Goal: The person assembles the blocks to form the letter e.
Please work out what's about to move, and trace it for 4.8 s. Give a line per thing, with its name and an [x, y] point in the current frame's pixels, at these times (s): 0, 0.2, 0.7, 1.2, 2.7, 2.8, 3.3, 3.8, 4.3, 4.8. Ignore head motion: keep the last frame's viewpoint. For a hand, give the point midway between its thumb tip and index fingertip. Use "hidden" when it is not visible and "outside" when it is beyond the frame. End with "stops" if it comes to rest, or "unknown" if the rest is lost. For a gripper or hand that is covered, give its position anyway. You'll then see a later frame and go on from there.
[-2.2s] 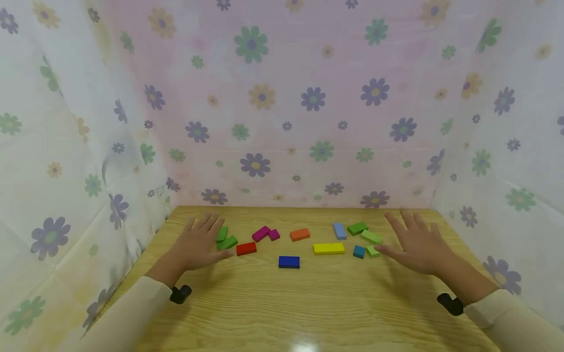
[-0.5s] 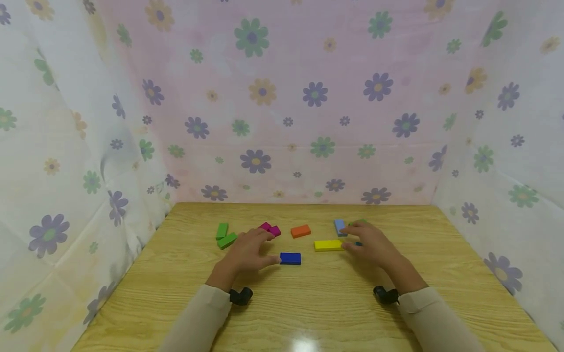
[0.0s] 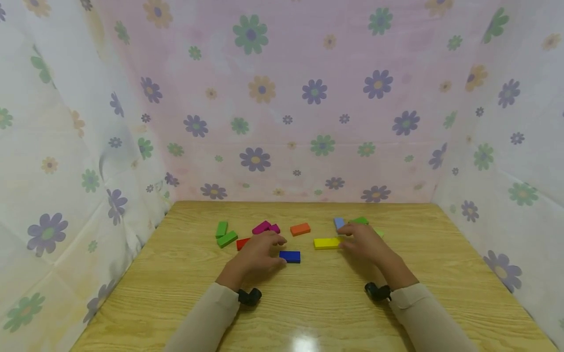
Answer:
dark blue block: [290, 256] [290, 256] [290, 257] [290, 256] [288, 271] [288, 272] [290, 278] stops
long yellow block: [329, 243] [329, 243] [329, 243] [328, 244] [321, 269] [321, 270] [318, 277] [319, 281] stops
left hand: [292, 253] [293, 255] [294, 259] [294, 259] [291, 274] [292, 276] [293, 282] stops
right hand: [343, 240] [342, 242] [341, 245] [338, 246] [332, 271] [331, 272] [330, 279] [329, 284] stops

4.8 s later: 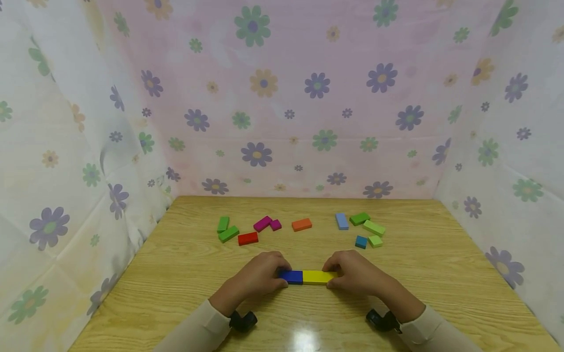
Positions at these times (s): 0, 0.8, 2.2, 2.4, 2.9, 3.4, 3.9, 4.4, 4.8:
right hand: [331, 280] [331, 281] [330, 280] [330, 280] [330, 279] [349, 247] [377, 224] [386, 223] [387, 229]

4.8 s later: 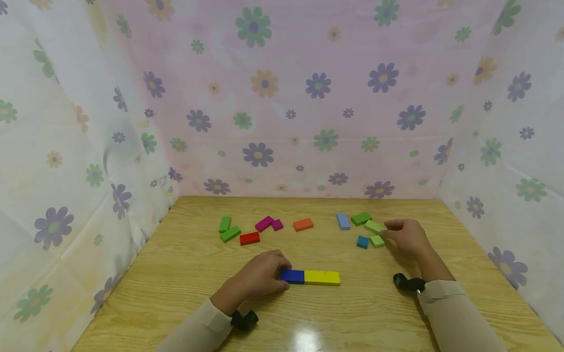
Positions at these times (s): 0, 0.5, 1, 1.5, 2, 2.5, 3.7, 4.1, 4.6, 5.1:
long light green block: [375, 227] [376, 226] [376, 226] [377, 224] [373, 222] [363, 223] [347, 247] [345, 254] [344, 257] [341, 259]
right hand: [389, 229] [389, 231] [389, 231] [389, 229] [384, 228] [374, 229] [359, 253] [357, 259] [354, 264] [350, 267]

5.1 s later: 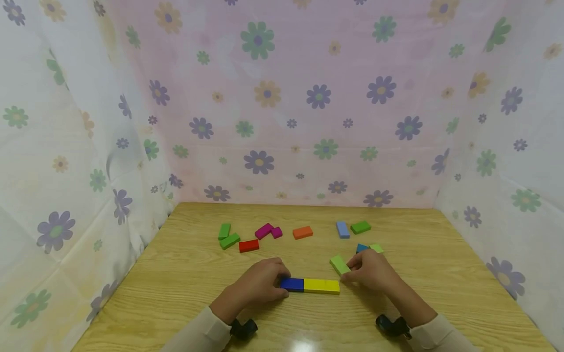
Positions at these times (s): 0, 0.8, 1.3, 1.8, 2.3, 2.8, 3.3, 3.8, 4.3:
right hand: [349, 275] [347, 273] [346, 274] [345, 274] [346, 274] [346, 274] [346, 273] [349, 263] [354, 244]

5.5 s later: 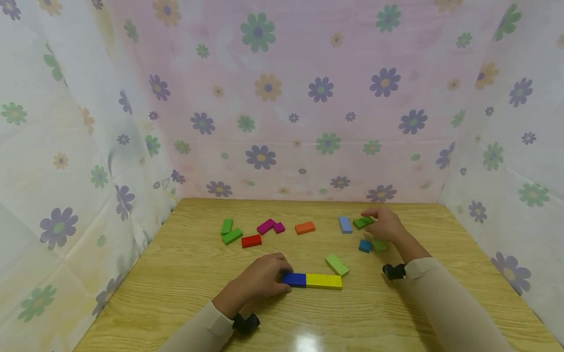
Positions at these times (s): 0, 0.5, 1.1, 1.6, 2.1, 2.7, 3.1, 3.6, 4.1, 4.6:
green block: [363, 222] [364, 223] [364, 226] [363, 226] [364, 224] [360, 222] [351, 224] [342, 228] [332, 235] [324, 240]
right hand: [369, 221] [375, 224] [374, 225] [372, 228] [374, 226] [369, 227] [361, 228] [351, 231] [342, 238] [334, 244]

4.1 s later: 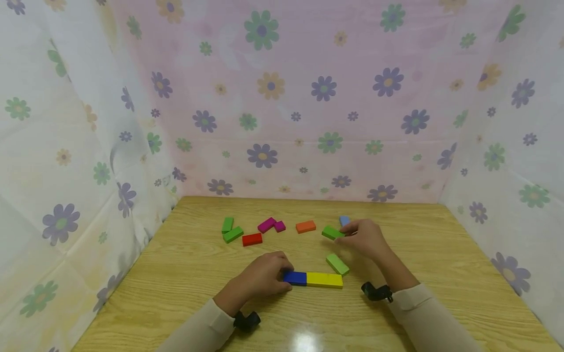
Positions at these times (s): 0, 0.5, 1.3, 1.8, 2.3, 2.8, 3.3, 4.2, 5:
green block: [333, 234] [326, 239] [320, 246] [319, 248] stops
right hand: [343, 238] [335, 244] [328, 250] [327, 251] [326, 252] [325, 254] stops

